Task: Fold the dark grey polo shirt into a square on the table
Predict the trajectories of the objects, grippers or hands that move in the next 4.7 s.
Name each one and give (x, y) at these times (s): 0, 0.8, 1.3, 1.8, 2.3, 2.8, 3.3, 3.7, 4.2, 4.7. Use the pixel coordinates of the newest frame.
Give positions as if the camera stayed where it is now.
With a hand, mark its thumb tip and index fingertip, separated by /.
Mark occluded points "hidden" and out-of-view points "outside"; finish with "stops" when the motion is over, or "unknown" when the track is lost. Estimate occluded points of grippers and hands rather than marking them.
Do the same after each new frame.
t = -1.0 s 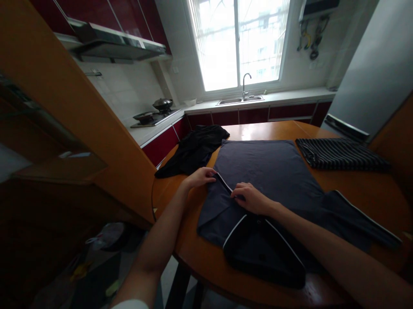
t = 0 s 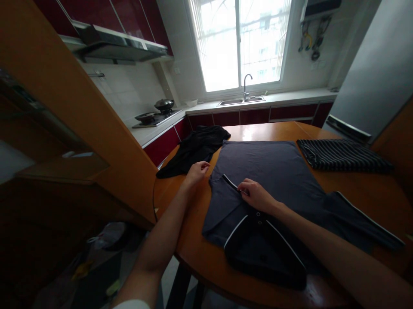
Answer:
left hand: (209, 168)/(211, 167) (206, 235)/(210, 226) (202, 232)/(198, 239) (217, 222)/(220, 202) (213, 180)/(214, 176) (217, 177)/(216, 178) (214, 180)/(213, 177) (220, 179)/(225, 174) (224, 182)/(223, 172) (210, 177)/(208, 180)

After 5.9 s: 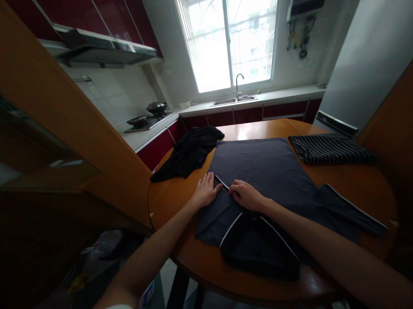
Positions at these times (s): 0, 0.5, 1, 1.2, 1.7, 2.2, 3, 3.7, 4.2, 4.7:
dark grey polo shirt: (265, 193) (266, 193) (265, 194) (265, 194) (265, 193) (267, 193) (268, 193) (264, 192) (262, 193) (257, 190)
left hand: (221, 183)/(213, 174) (226, 187)/(221, 174) (217, 181)/(212, 173) (220, 184)/(219, 173) (219, 182)/(215, 172) (207, 178)/(210, 164) (216, 221)/(220, 201) (220, 178)/(224, 169) (224, 183)/(223, 174) (225, 182)/(225, 174)
right hand: (235, 193)/(230, 196) (239, 183)/(234, 183) (230, 198)/(224, 188) stops

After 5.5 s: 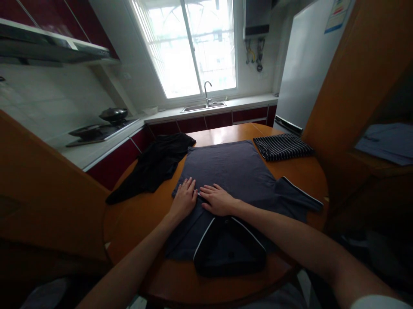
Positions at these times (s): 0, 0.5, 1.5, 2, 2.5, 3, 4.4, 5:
left hand: (196, 190)/(196, 181) (197, 193)/(197, 183) (180, 189)/(178, 194) (178, 192)/(176, 195) (176, 191)/(175, 195) (177, 192)/(176, 195) (177, 193)/(176, 196) (176, 188)/(179, 188)

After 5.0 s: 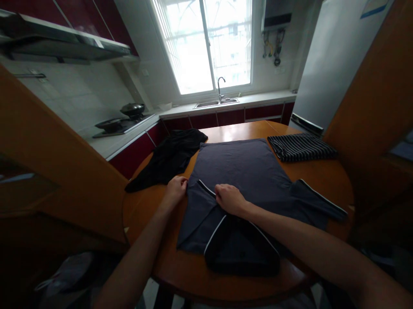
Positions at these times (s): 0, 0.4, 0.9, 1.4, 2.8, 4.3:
dark grey polo shirt: (244, 193) (245, 194) (243, 192) (238, 191) (235, 191) (235, 190)
left hand: (188, 182)/(190, 182) (210, 189)/(209, 180) (205, 184)/(201, 175) (214, 186)/(215, 176) (279, 195)/(282, 186) (296, 231)/(303, 234)
right hand: (219, 194)/(216, 195) (217, 198)/(213, 201) (218, 194)/(213, 196) (291, 169)/(288, 166) (288, 168)/(286, 172) (286, 175)/(283, 177)

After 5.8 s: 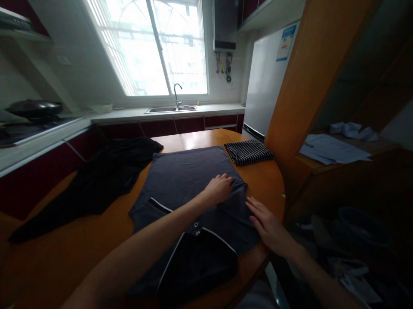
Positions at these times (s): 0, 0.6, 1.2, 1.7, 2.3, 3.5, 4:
left hand: (232, 188)/(234, 183) (249, 183)/(244, 184) (246, 205)/(250, 189) (169, 191)/(174, 190) (161, 198)/(167, 196) stops
right hand: (251, 217)/(244, 203) (261, 232)/(253, 231) (254, 189)/(246, 182) (227, 178)/(228, 178) (217, 208)/(224, 208) (251, 184)/(247, 175) (239, 183)/(239, 173)

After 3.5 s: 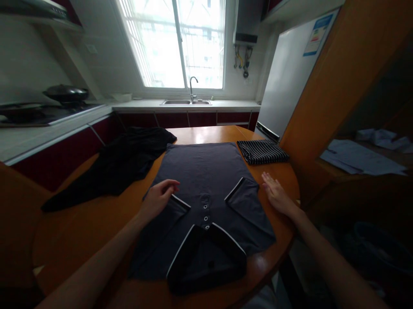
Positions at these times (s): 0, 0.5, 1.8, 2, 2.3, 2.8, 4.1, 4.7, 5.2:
left hand: (175, 186)/(180, 184) (175, 187)/(180, 186) (175, 187)/(180, 187) (175, 188)/(180, 187) (175, 188)/(181, 187) (179, 190)/(184, 190) (180, 190)/(185, 191) (180, 190)/(184, 190) (184, 240)/(196, 213)
right hand: (263, 184)/(260, 174) (252, 181)/(252, 171) (249, 170)/(248, 164) (237, 183)/(236, 172) (235, 185)/(233, 172) (228, 214)/(222, 196) (250, 197)/(249, 184) (260, 189)/(259, 180) (253, 231)/(244, 213)

